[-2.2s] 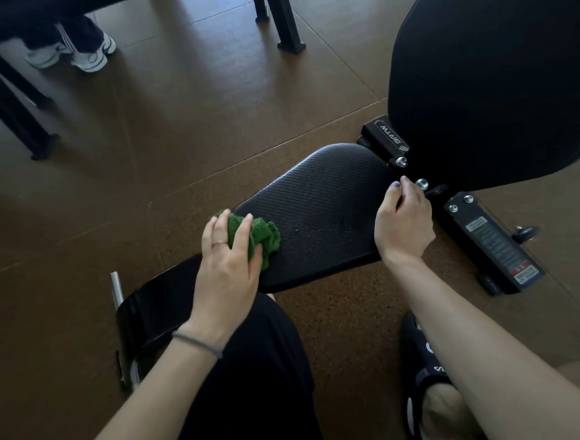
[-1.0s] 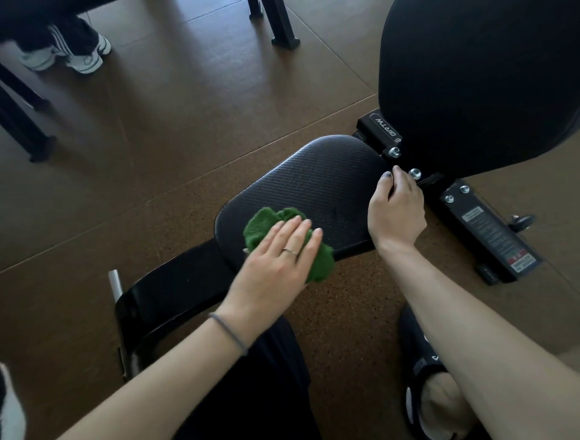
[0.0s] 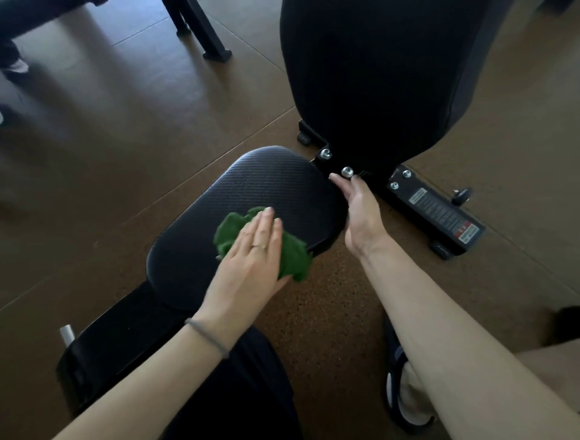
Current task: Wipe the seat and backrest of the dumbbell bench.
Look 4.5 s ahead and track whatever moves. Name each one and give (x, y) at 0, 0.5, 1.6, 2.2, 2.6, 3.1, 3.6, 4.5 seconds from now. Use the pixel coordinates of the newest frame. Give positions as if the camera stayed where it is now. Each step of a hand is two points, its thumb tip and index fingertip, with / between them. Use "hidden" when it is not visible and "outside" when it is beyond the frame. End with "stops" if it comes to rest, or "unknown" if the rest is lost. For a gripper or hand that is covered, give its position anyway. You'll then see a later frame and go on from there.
green cleaning cloth: (263, 244) (284, 241) (329, 182) (384, 42) (310, 29) outside outside (289, 21)
left hand: (277, 277)/(265, 223) (288, 258)/(299, 214) (333, 178)/(325, 166) (404, 33)/(385, 59) (320, 30)/(306, 45) outside outside/(301, 4) (297, 10)/(298, 26)
right hand: (352, 178)/(327, 179) (354, 174)/(330, 175) (427, 154)/(424, 135) (519, 2)/(471, 11) outside outside outside/(463, 8) outside/(469, 9)

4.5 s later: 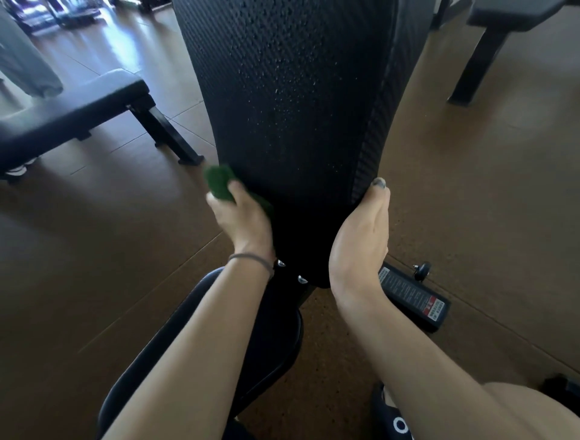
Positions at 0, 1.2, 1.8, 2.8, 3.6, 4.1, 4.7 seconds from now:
green cleaning cloth: (225, 186) (338, 192) (320, 154) (233, 70) (271, 15) outside outside
left hand: (230, 180)/(234, 187) (349, 206)/(334, 205) (316, 157)/(300, 155) (226, 65)/(216, 78) (275, 15)/(258, 29) outside outside
right hand: (384, 186)/(345, 197) (392, 141)/(339, 160) (403, 112)/(348, 122) (422, 37)/(383, 55) (430, 20)/(394, 42) (424, 24)/(389, 47) outside

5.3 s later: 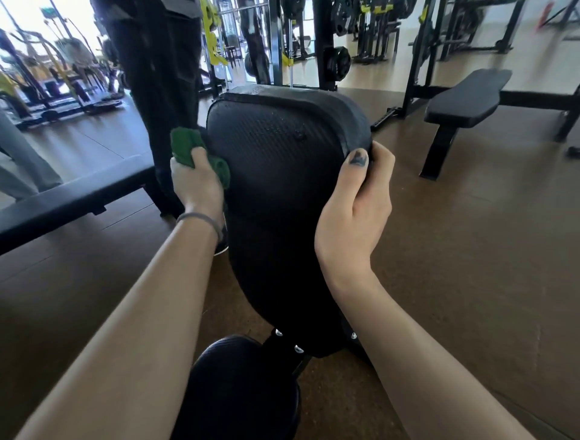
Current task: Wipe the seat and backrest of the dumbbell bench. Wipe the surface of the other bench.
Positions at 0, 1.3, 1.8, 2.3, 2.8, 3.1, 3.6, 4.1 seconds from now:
green cleaning cloth: (193, 152) (250, 79) (310, 107) (325, 143) (251, 91) (241, 112) (224, 191) (255, 100)
left hand: (196, 153)/(201, 161) (270, 90)/(256, 88) (301, 108)/(287, 87) (307, 138)/(304, 103) (247, 99)/(242, 92) (242, 128)/(231, 122) (223, 189)/(227, 206) (243, 7)/(295, 86)
right hand: (362, 153)/(353, 148) (367, 152)/(352, 145) (368, 153)/(353, 143) (372, 167)/(357, 146) (375, 166)/(358, 148) (374, 167)/(356, 147) (366, 165)/(354, 147) outside

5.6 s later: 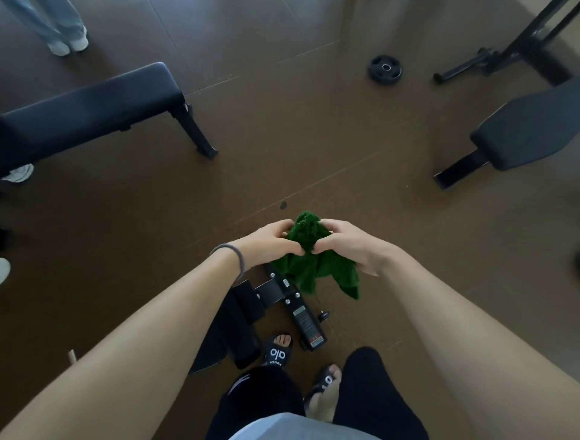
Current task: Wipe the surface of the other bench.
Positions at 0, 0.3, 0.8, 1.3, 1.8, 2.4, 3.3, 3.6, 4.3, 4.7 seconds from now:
green cleaning cloth: (314, 255) (325, 210) (329, 106) (250, 67) (169, 36) (158, 77) (157, 81) (162, 85) (157, 75) (164, 83)
left hand: (304, 250)/(307, 229) (318, 191)/(319, 181) (316, 90)/(316, 90) (232, 49)/(229, 49) (133, 34)/(135, 30) (142, 90)/(139, 91) (141, 95)/(141, 95) stops
right hand: (314, 250)/(301, 232) (325, 202)/(314, 188) (326, 102)/(314, 95) (242, 61)/(235, 57) (167, 31)/(163, 32) (158, 87)/(160, 87) (152, 88)/(143, 81) (158, 96)/(151, 89) (156, 80)/(150, 74) (160, 82)/(155, 76)

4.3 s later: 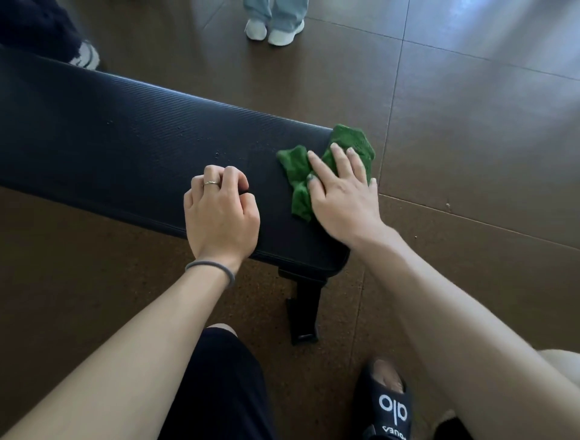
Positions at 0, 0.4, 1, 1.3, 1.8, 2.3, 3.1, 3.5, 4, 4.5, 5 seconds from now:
green cleaning cloth: (324, 168) (323, 200) (334, 163) (327, 218) (339, 203) (330, 185) (318, 151) (317, 179) (342, 170) (350, 168) (263, 171)
left hand: (239, 194)/(242, 191) (240, 195)/(241, 193) (243, 195)/(243, 193) (242, 194)/(242, 193) (243, 195)/(243, 194) (243, 196)/(243, 194) (242, 195)/(242, 194) (241, 197)/(243, 196) (242, 194)/(243, 194) (242, 195)/(244, 194) (220, 180)/(228, 179)
right hand: (311, 180)/(311, 153) (315, 195)/(317, 167) (336, 167)/(346, 143) (327, 221)/(346, 189) (338, 202)/(363, 172) (348, 158)/(340, 157) (312, 159)/(315, 139) (314, 180)/(319, 159) (339, 169)/(353, 148) (346, 164)/(364, 144) (265, 197)/(258, 172)

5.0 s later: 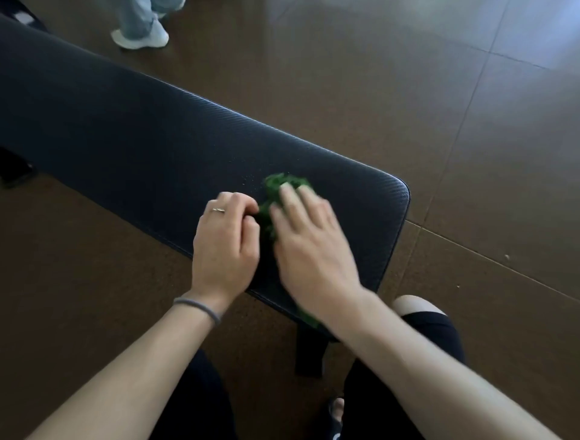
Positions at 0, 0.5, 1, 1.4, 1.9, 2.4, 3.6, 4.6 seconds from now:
green cleaning cloth: (285, 207) (241, 188) (209, 194) (273, 245) (285, 216) (244, 155) (305, 165) (195, 93)
left hand: (238, 213)/(247, 211) (183, 180)/(190, 186) (158, 178)/(171, 183) (152, 179)/(165, 184) (152, 181)/(165, 184) (156, 183)/(165, 184) (155, 184)/(165, 185) (128, 165)/(135, 162)
right hand: (282, 236)/(280, 207) (244, 206)/(244, 177) (203, 224)/(214, 197) (263, 266)/(279, 247) (280, 233)/(298, 217) (232, 171)/(245, 161) (280, 183)/(292, 177) (174, 118)/(199, 113)

